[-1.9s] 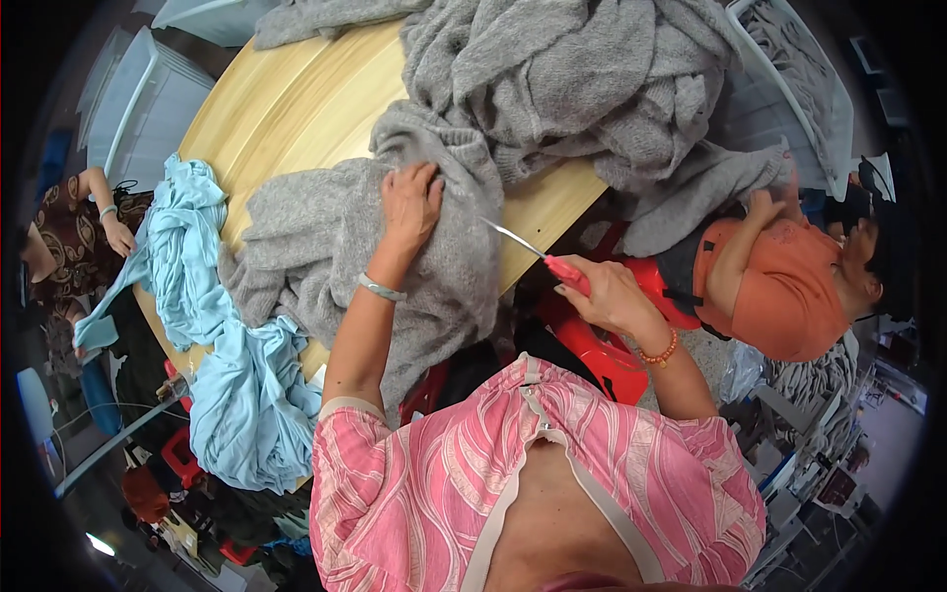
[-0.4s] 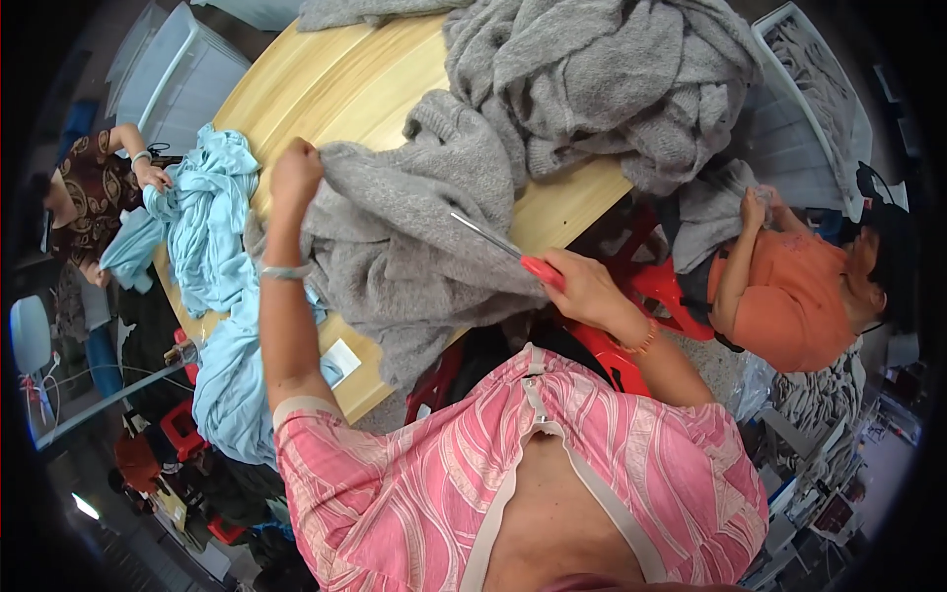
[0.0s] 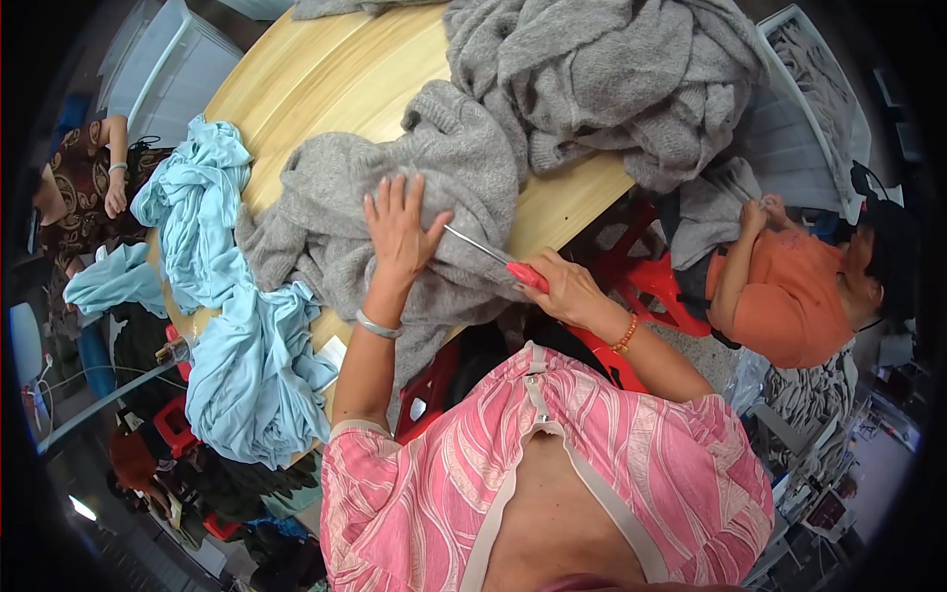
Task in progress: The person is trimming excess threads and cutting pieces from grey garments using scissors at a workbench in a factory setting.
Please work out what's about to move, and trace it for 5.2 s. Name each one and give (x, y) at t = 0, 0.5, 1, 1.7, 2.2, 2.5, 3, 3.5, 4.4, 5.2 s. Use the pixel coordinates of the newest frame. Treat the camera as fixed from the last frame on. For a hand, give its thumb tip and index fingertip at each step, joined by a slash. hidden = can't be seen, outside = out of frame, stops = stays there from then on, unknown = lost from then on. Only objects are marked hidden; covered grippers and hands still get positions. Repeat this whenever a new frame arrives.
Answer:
red-handled metal tool: (511, 266) (483, 235) (538, 294) (554, 257) (598, 244) (692, 179) (577, 143) (472, 115) (605, 124) (462, 216)
grey knit cardigan: (429, 229) (430, 220) (427, 223) (434, 223) (426, 214) (446, 130) (415, 161) (431, 221) (424, 182) (437, 192)
left hand: (438, 208)/(417, 179) (446, 233)/(432, 195) (466, 273)/(456, 233) (452, 177)/(433, 154) (440, 59)/(433, 62) unknown
right hand: (530, 284)/(528, 268) (501, 255)/(518, 248) (552, 313)/(570, 300) (566, 282)/(573, 265) (600, 269)/(605, 254) (669, 189)/(664, 171) (583, 180)/(579, 162) (488, 152)/(478, 122) (597, 165)/(596, 143) (484, 227)/(494, 211)

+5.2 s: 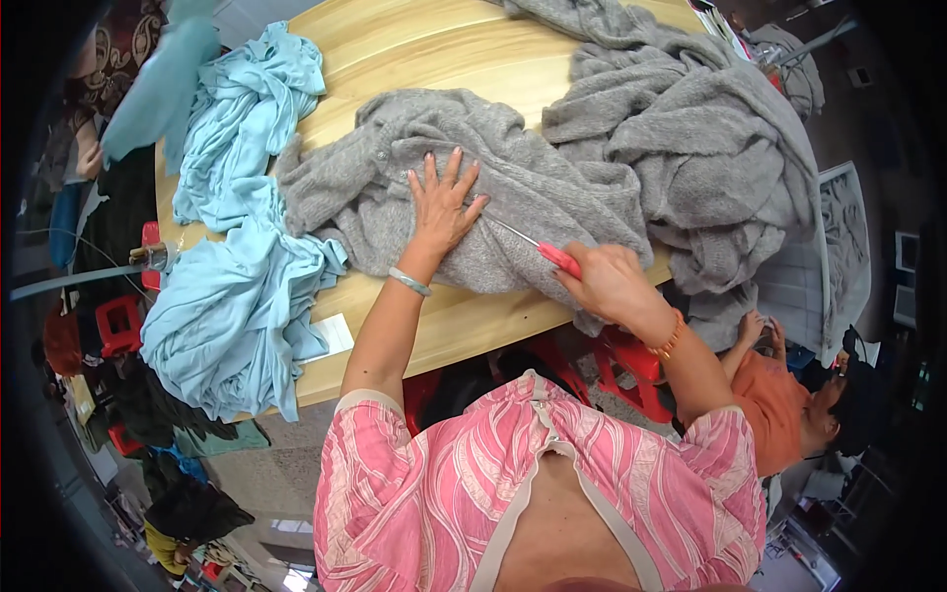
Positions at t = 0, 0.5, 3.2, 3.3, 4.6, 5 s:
red-handled metal tool: (543, 250) (569, 278) (676, 287) (668, 286) (528, 266) (544, 255)
grey knit cardigan: (496, 207) (507, 201) (690, 165) stops
grey knit cardigan: (323, 192) (323, 192) (463, 157) (461, 159) (454, 195) (453, 194)
left hand: (486, 200)/(478, 164) (481, 207)/(475, 170) (437, 162)/(428, 140) (435, 191)/(428, 169) (499, 273)/(502, 247) (483, 223)/(480, 194)
right hand: (561, 270)/(573, 259) (576, 296)/(591, 290) (672, 307)/(679, 285) (666, 304)/(672, 282) (544, 290)/(552, 281) (558, 276)/(563, 266)

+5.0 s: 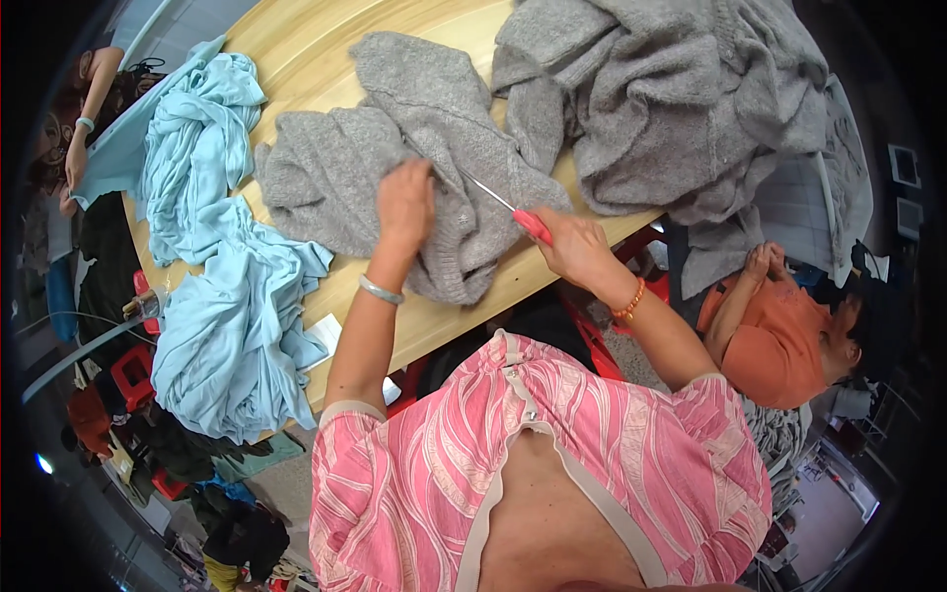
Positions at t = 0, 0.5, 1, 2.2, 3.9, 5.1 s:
red-handled metal tool: (518, 215) (524, 236) (520, 246) (586, 213) (564, 210) (486, 257)
grey knit cardigan: (414, 170) (403, 181) (402, 187) (367, 151) (379, 157) (391, 166)
left hand: (450, 193)/(440, 164) (417, 184)/(393, 159) (424, 204)/(413, 177) (351, 143)/(351, 120) (356, 192)/(341, 178) (384, 198)/(372, 177)
right hand: (537, 234)/(541, 222) (549, 250)/(551, 235) (546, 264)/(549, 250) (597, 236)/(598, 215) (583, 228)/(584, 211) (509, 268)/(523, 252)

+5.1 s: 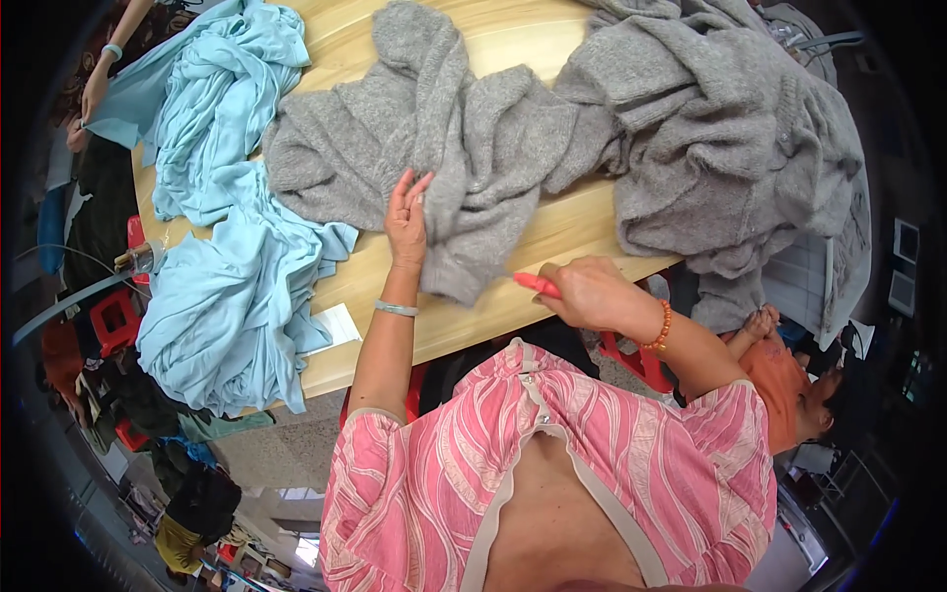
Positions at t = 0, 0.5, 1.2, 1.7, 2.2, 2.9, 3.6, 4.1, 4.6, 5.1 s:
red-handled metal tool: (522, 278) (504, 242) (598, 244) (660, 239) (662, 267) (661, 282) (628, 282) (598, 305) (586, 251) (659, 271)
grey knit cardigan: (422, 155) (415, 155) (425, 135) (751, 60) (709, 137) stops
grey knit cardigan: hidden outside outside outside outside outside (454, 103) (467, 145) (465, 144) (475, 165)
grey knit cardigan: hidden outside outside outside outside outside (382, 22) (393, 67) stops
left hand: (422, 194)/(412, 169) (401, 197)/(402, 176) (442, 149)/(421, 123) unknown
right hand: (544, 294)/(558, 280) (522, 268)/(537, 265) (602, 271)/(611, 264) (662, 260)/(664, 256) (666, 281)/(664, 269) (662, 289)/(657, 278) (624, 298)/(630, 286) (594, 322)/(602, 307) (596, 283)/(605, 271) (653, 289)/(657, 263)

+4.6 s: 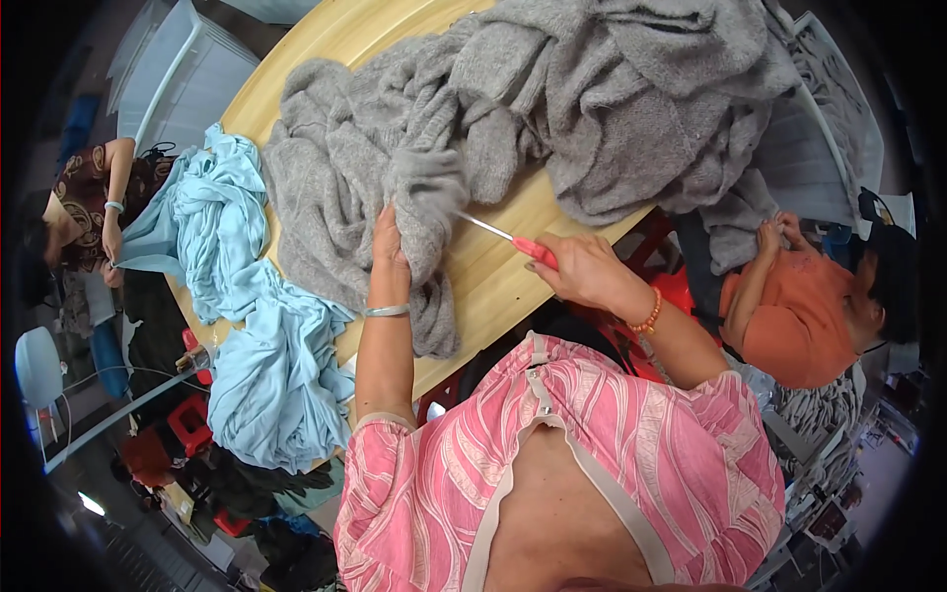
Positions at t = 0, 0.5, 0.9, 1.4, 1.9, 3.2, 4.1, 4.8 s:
red-handled metal tool: (516, 241) (571, 230) (530, 252) (481, 288) (532, 251) (507, 263) (523, 275) (530, 259)
grey knit cardigan: (407, 192) (381, 214) (410, 215) (413, 212) (415, 193) (384, 228) (387, 223) (384, 231)
left hand: (394, 198)/(410, 188) (310, 239)/(318, 207) (397, 254)/(368, 238) (420, 250)/(401, 228) (424, 108)/(427, 118) (410, 339)/(410, 328) (438, 223)/(440, 212) (446, 248)/(426, 219)
right hand: (537, 266)/(545, 252) (572, 250)/(564, 224) (545, 269)/(548, 255) (504, 304)/(511, 286) (544, 271)/(545, 251) (529, 280)/(535, 264) (545, 290)/(557, 280) (544, 280)/(557, 266)

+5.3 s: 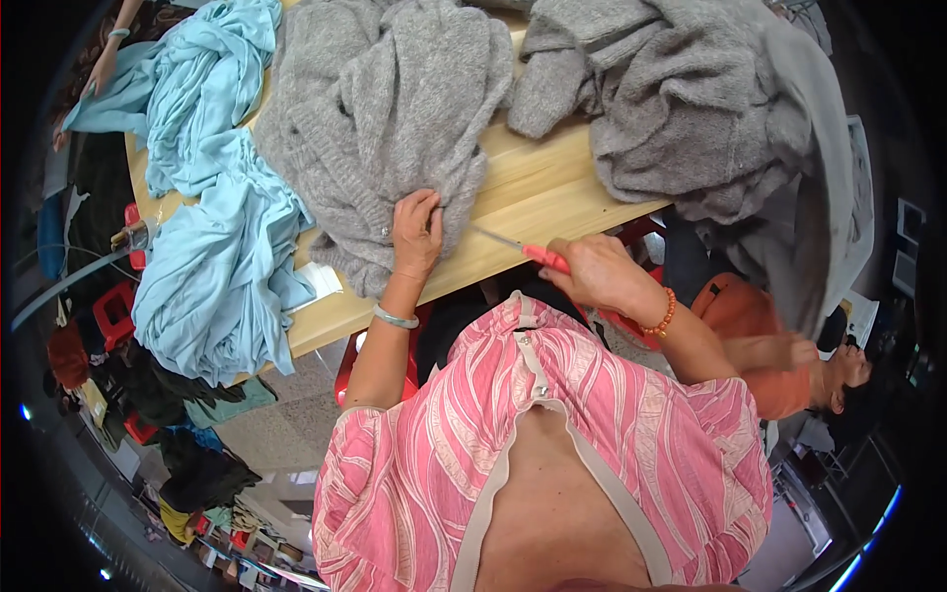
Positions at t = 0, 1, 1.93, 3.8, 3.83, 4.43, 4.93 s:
red-handled metal tool: (528, 250) (580, 224) hidden (693, 78) (678, 83) (615, 180) (592, 166)
grey knit cardigan: (392, 141) (393, 147) (575, 182) (717, 79) stops
grey knit cardigan: outside outside outside (387, 184) (387, 181) (421, 187) (407, 173)
left hand: (433, 212)/(438, 197) (467, 203)/(461, 198) (554, 398)/(586, 410) (325, 316)/(307, 277) (326, 321)/(305, 283) (453, 153)/(447, 133) (396, 148)/(354, 92)
right hand: (548, 278)/(561, 266) (590, 252)/(600, 240) (551, 202)/(568, 145) (691, 108)/(704, 76) (679, 113)/(692, 79) (612, 208)/(623, 181) (594, 193)/(601, 164)

